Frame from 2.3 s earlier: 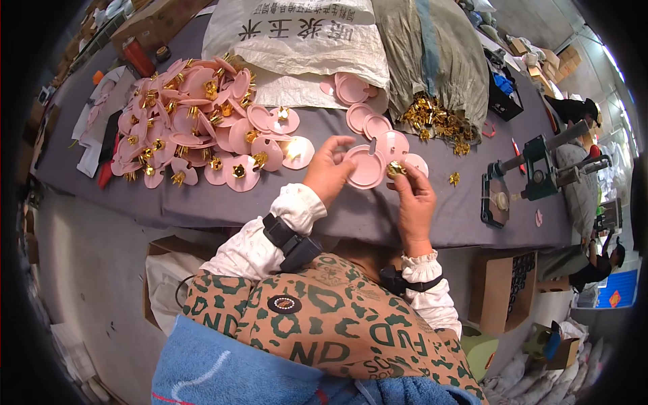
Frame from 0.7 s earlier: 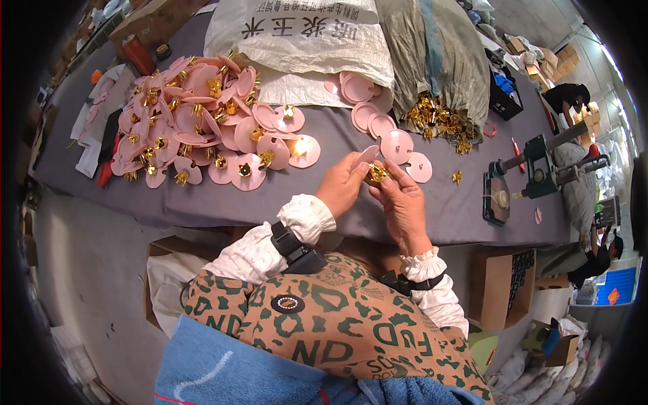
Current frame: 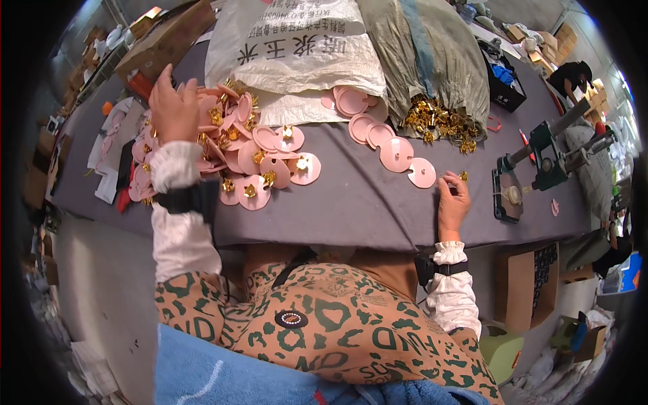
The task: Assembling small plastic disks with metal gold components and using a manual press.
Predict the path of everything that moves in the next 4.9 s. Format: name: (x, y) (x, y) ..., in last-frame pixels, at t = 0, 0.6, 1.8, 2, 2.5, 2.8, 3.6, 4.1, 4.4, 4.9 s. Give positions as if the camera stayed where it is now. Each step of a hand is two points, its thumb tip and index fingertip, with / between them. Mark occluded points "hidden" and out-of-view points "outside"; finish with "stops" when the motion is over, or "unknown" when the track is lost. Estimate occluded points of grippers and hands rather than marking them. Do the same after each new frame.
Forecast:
pink plastic disk: (396, 154) (388, 164) (377, 173) (376, 175) (372, 176) (372, 182) hidden hidden hidden hidden
gold crown-shaped component: hidden (436, 177) (386, 183) (384, 183) (380, 184) hidden hidden hidden hidden hidden
pink plastic disk: hidden hidden (353, 150) (353, 150) (353, 150) (353, 150) (353, 150) (354, 154) (370, 174) (377, 184)
gold crown-shaped component: (464, 176) (464, 176) (464, 176) (464, 176) (464, 176) (464, 176) (456, 178) (452, 179) (408, 183) (377, 194)
left hand: (187, 76)/(169, 67) (389, 170)/(381, 142) (377, 182)/(366, 176) (377, 185)/(366, 179) (371, 191)/(365, 184) (375, 195)/(374, 188) (272, 106)/(268, 94) (353, 169)/(352, 156) (371, 172)/(372, 165) (366, 203)/(382, 175)
right hand: (440, 181)/(444, 177) (434, 182)/(442, 170) (390, 190)/(394, 179) (390, 191)/(390, 180) (384, 190)/(386, 180) (377, 192)/(376, 188) (453, 179)/(457, 168) (450, 183)/(456, 173) (408, 190)/(413, 178) (381, 193)/(381, 186)

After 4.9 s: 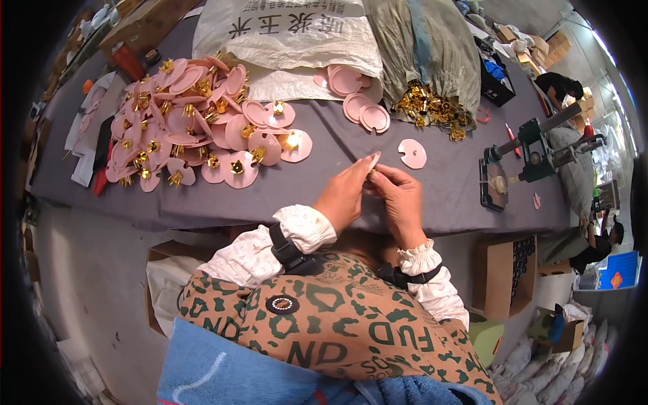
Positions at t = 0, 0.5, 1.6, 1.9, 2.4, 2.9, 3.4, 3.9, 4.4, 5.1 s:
gold crown-shaped component: hidden (419, 121) (410, 164) (409, 165) hidden hidden hidden hidden hidden hidden
pink plastic disk: (375, 118) (375, 118) (375, 118) (375, 118) (375, 118) (375, 125) (378, 137) (381, 141) hidden hidden
gold crown-shaped component: hidden hidden hidden hidden (453, 136) (455, 139) (413, 148) (384, 152) hidden hidden
pink plastic disk: (357, 107) (357, 107) (357, 107) (357, 107) (357, 107) (357, 107) (357, 107) (357, 107) (357, 107) (367, 119)
gold crown-shaped component: hidden hidden hidden hidden hidden hidden hidden hidden (411, 114) (416, 142)
left hand: (359, 183)/(377, 154) (297, 126)/(300, 104) (402, 163)/(404, 142) (402, 170)/(407, 149) (262, 103)/(259, 86) (379, 137)/(375, 116) (383, 117)/(382, 126) (381, 133)/(384, 143) (274, 102)/(259, 77) (367, 133)/(359, 128)
right hand: (374, 174)/(373, 166) (418, 126)/(424, 117) (414, 171)/(417, 161) (409, 171)/(413, 163) (451, 140)/(454, 132) (451, 140)/(457, 136) (415, 154)/(420, 144) (388, 158)/(388, 147) (408, 119)/(412, 107) (412, 141)/(415, 138)

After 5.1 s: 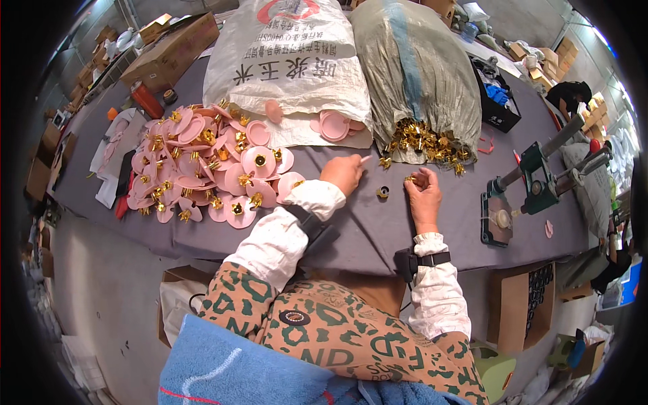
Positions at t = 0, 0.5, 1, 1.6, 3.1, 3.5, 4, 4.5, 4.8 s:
pink plastic disk: (361, 161) (362, 174) (358, 173) hidden hidden hidden hidden hidden hidden
gold crown-shaped component: (412, 180) (368, 180) (363, 182) hidden hidden hidden hidden hidden hidden
bunch of pink plastic disks: (335, 125) (335, 125) (335, 125) (335, 125) (356, 151) (360, 156) stops
pink plastic disk: hidden hidden hidden hidden hidden hidden (351, 182) (347, 206) (342, 209)
gold crown-shaped component: hidden hidden hidden hidden (400, 154) (413, 164) (413, 201) (355, 205) (359, 208)
left hand: (362, 175)/(355, 170) (362, 179)/(364, 173) (356, 196)/(358, 179) (272, 105)/(274, 88) (354, 162)/(340, 146) (375, 202)/(385, 182) (360, 193)/(359, 168) (338, 195)/(356, 192) (333, 196)/(350, 195)
right hand: (408, 180)/(412, 176) (374, 185)/(374, 180) (363, 187)/(367, 180) (385, 172)/(386, 160) (395, 159)/(400, 149) (412, 168)/(416, 158) (410, 206)/(415, 194) (363, 214)/(359, 203) (362, 213)/(360, 200)

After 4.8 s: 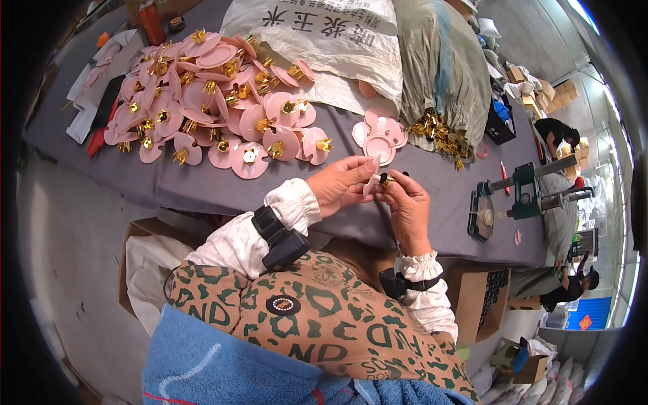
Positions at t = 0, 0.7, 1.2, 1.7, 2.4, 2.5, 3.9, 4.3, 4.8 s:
pink plastic disk: (372, 177) (337, 128) hidden hidden hidden hidden hidden hidden hidden
pink plastic disk: (379, 150) (379, 150) (383, 154) (383, 141) (389, 167) (388, 166) hidden hidden hidden
pink plastic disk: hidden hidden hidden hidden (364, 142) (364, 142) (360, 146) (395, 151) (378, 154)
gold crown-shaped component: hidden hidden hidden hidden hidden hidden hidden (451, 173) (415, 185)
left hand: (371, 163)/(378, 166) (347, 150)/(345, 118) (378, 167)/(383, 144) (385, 152)/(378, 138) (381, 171)/(388, 168) (382, 171)/(389, 169) (362, 153)/(359, 131) (398, 155)/(393, 150) (379, 158)/(374, 155)
right hand: (388, 185)/(386, 173) (383, 175)/(392, 157) (402, 185)/(408, 176) (407, 184)/(416, 172) (397, 186)/(399, 175) (397, 186)/(399, 174) (438, 154)/(444, 143) (436, 164)/(440, 157) (410, 159)/(415, 151)

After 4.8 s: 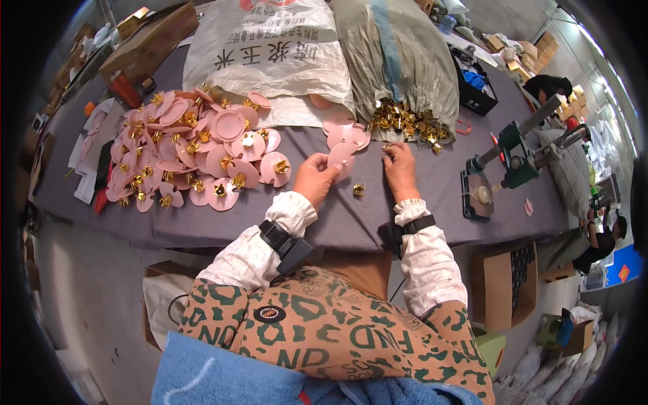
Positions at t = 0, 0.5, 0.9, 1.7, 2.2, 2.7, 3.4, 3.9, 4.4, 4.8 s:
gold crown-shaped component: (387, 148) (378, 156) (352, 167) hidden hidden hidden hidden hidden hidden hidden
pink plastic disk: hidden hidden (343, 140) (343, 140) (345, 142) (346, 151) (310, 141) hidden hidden hidden
gold crown-shaped component: (358, 189) (358, 189) (353, 180) (347, 167) (358, 163) (343, 159) (302, 147) hidden hidden hidden
pink plastic disk: hidden hidden hidden hidden hidden hidden hidden hidden (329, 117) (345, 136)
left hand: (341, 164)/(337, 162) (342, 164)/(339, 161) (345, 171)/(344, 167) (258, 119)/(253, 101) (342, 145)/(340, 130) (347, 162)/(346, 154) (303, 146)/(309, 137) (299, 119)/(303, 117) (314, 127)/(328, 123) (340, 138)/(337, 124)
right hand: (383, 156)/(386, 147) (376, 160)/(380, 147) (356, 175)/(360, 163) (357, 169)/(360, 154) (360, 168)/(364, 155) (356, 166)/(362, 154) (333, 159)/(335, 148) (391, 141)/(388, 128) (388, 150)/(390, 140) (389, 145)/(392, 134)

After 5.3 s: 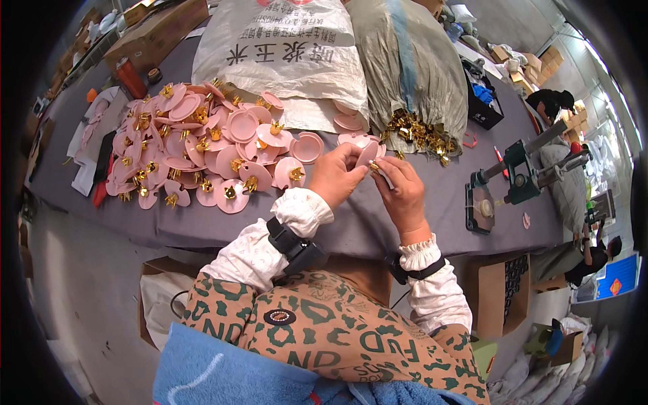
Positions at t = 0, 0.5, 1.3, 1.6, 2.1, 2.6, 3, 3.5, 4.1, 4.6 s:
pink plastic disk: (367, 156) (270, 119) hidden hidden hidden hidden hidden hidden hidden hidden
gold crown-shaped component: (374, 166) (281, 129) hidden hidden hidden hidden hidden hidden hidden hidden
pink plastic disk: (349, 122) (349, 122) (352, 126) (366, 145) (368, 150) hidden hidden hidden hidden hidden
gold crown-shaped component: (399, 155) (401, 157) (403, 160) (379, 159) (369, 160) hidden hidden hidden hidden hidden
pink plastic disk: hidden hidden hidden hidden hidden (353, 144) (356, 145) (349, 151) (367, 163) (258, 103)
gold crown-shaped component: hidden hidden hidden hidden hidden (387, 141) (397, 162) (402, 158) (374, 175) (264, 111)
left hand: (366, 166)/(364, 154) (271, 124)/(273, 113) (345, 121)/(343, 119) (361, 146)/(358, 145) (362, 158)/(360, 155) (316, 114)/(317, 105) (355, 154)/(354, 130) (355, 154)/(344, 141) (366, 174)/(368, 159) (254, 108)/(258, 90)
right hand: (376, 174)/(379, 161) (383, 163)/(392, 152) (399, 164)/(404, 157) (379, 165)/(386, 153) (371, 163)/(372, 155) (390, 143)/(389, 128) (396, 163)/(398, 156) (400, 159)/(401, 153) (376, 176)/(376, 168) (387, 148)/(384, 138)

